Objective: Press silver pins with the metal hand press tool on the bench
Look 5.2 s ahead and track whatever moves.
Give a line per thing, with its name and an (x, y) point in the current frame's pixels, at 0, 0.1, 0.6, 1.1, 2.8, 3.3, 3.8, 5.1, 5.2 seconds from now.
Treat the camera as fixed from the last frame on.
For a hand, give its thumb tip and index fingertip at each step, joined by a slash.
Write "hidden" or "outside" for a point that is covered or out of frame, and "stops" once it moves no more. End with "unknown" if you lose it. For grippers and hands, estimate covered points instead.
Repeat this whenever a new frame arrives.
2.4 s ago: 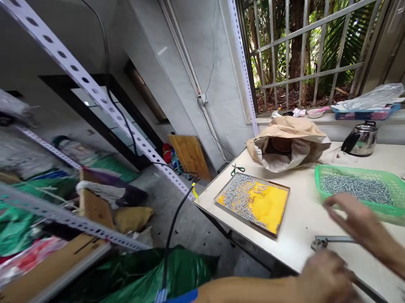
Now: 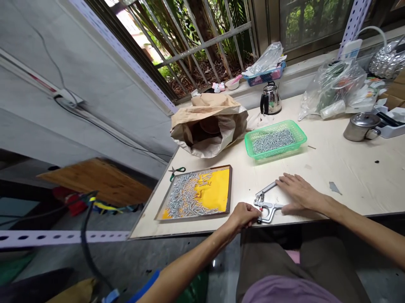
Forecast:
metal hand press tool: (271, 205) (271, 204) (279, 206) (284, 201) (273, 192) (272, 197) (275, 197) (275, 202) (275, 203)
left hand: (262, 212)/(257, 218) (262, 212)/(257, 218) (281, 212)/(280, 191) (291, 209)/(287, 195) unknown
right hand: (282, 210)/(274, 182) (282, 208)/(273, 183) (288, 210)/(274, 186) (296, 208)/(289, 194) (252, 204)/(253, 208) (278, 153)/(272, 141) (285, 201)/(279, 197) (292, 204)/(288, 210) (291, 204)/(287, 210)

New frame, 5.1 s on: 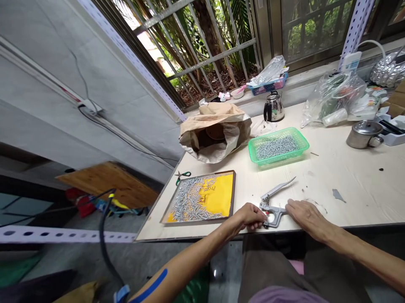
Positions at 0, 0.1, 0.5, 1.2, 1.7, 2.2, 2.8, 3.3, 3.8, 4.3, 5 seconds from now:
metal hand press tool: (277, 209) (277, 210) (277, 211) (284, 207) (288, 204) (281, 198) (272, 201) (272, 203) (268, 206) (271, 206) (271, 208)
left hand: (272, 220)/(264, 222) (273, 223)/(263, 224) (276, 224)/(264, 226) (289, 217)/(286, 199) (292, 212)/(290, 204) (293, 214)/(294, 201) (311, 241)/(305, 214) (272, 207)/(273, 203) (207, 186)/(210, 190) (258, 206)/(259, 209) (262, 216)/(260, 222)
right hand: (294, 211)/(290, 217) (293, 211)/(290, 217) (293, 220)/(279, 187) (292, 214)/(278, 191) (298, 209)/(293, 203) (297, 211)/(294, 196) (258, 206)/(261, 211) (251, 152)/(248, 151) (284, 209)/(281, 210) (289, 207)/(290, 215) (290, 208)/(292, 217)

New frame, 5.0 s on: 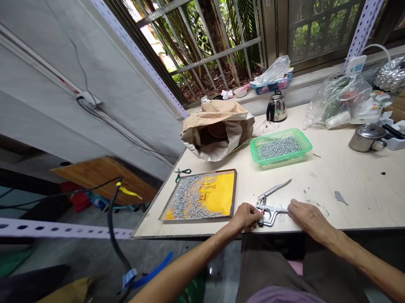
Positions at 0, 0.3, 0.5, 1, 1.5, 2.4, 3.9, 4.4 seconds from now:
metal hand press tool: (273, 208) (273, 212) (273, 212) (275, 212) (285, 204) (270, 202) stops
left hand: (264, 215)/(261, 221) (267, 221)/(260, 227) (266, 221)/(259, 227) (269, 216)/(266, 214) (287, 214)/(284, 204) (312, 236)/(303, 221) (208, 182)/(212, 185) (255, 206)/(257, 208)
right hand: (292, 209)/(293, 218) (288, 217)/(279, 189) (289, 218)/(277, 188) (290, 216)/(287, 203) (295, 210)/(291, 203) (278, 181)/(275, 183) (284, 210)/(277, 202) (291, 209)/(285, 211)

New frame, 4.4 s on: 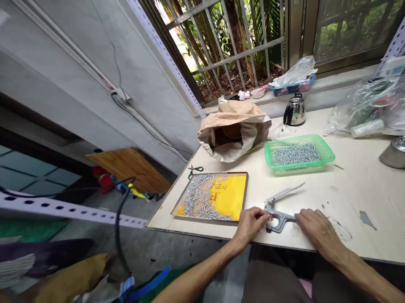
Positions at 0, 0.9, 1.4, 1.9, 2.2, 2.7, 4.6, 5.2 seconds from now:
metal hand press tool: (282, 215) (283, 223) (283, 222) (293, 220) (298, 218) (298, 215) (285, 218) (283, 218)
silver pin: (270, 216) (272, 233) (271, 232) hidden hidden hidden hidden hidden
left hand: (267, 215)/(268, 218) (277, 233)/(269, 239) (279, 232)/(269, 239) (299, 233)/(296, 209) (298, 232)/(297, 209) (300, 220)/(298, 215) (223, 181)/(226, 184) (242, 195)/(244, 196)
right hand: (305, 223)/(298, 225) (298, 228)/(289, 206) (299, 230)/(293, 208) (303, 231)/(296, 210) (310, 230)/(305, 214) (305, 219)/(303, 212) (307, 228)/(294, 218) (308, 225)/(299, 222)

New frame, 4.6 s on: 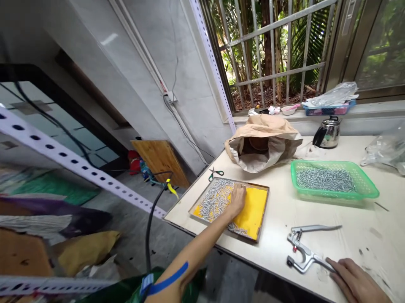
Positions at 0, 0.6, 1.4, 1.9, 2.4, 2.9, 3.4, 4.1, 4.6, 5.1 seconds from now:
metal hand press tool: (310, 253) (311, 254) (311, 259) (308, 260) (324, 264) (330, 262) (312, 259) (310, 258) (309, 260) (311, 262)
silver pin: hidden (264, 210) (291, 263) (291, 267) hidden hidden hidden hidden hidden hidden
left hand: (243, 191)/(245, 195) (263, 212)/(263, 213) (296, 266)/(289, 271) (295, 268)/(288, 273) (327, 280)/(326, 249) (326, 264)/(320, 261) outside/(353, 284) outside/(356, 281) outside/(359, 284) (300, 275)/(296, 264)
right hand: (339, 276)/(322, 257) (343, 273)/(330, 265) (343, 278)/(328, 270) (333, 284)/(319, 231) (336, 285)/(331, 256) (338, 261)/(338, 269) (322, 247)/(312, 235) (297, 251)/(290, 256) (300, 233)/(296, 234) (291, 216)/(280, 220)

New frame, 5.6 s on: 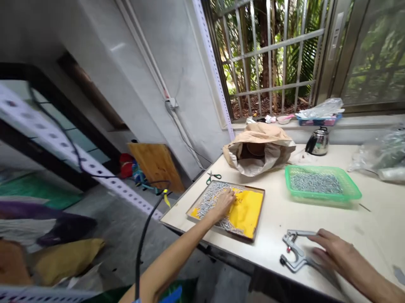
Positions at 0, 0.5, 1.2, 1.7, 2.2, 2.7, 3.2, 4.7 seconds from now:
metal hand press tool: (304, 255) (305, 253) (308, 253) (304, 257) (303, 257) (317, 259) (321, 256) hidden
silver pin: hidden (282, 244) (289, 256) (288, 263) (287, 264) hidden hidden hidden
left hand: (233, 199)/(234, 203) (280, 246)/(281, 248) (296, 255)/(287, 259) (293, 267)/(286, 269) (294, 266)/(283, 270) (316, 271)/(321, 248) (325, 266)/(316, 259) unknown
right hand: (314, 241)/(307, 240) (321, 262)/(320, 272) (330, 265)/(325, 276) (317, 267)/(317, 264) (319, 269)/(310, 236) (324, 272)/(311, 235) (328, 263)/(325, 259) (293, 200)/(289, 198)

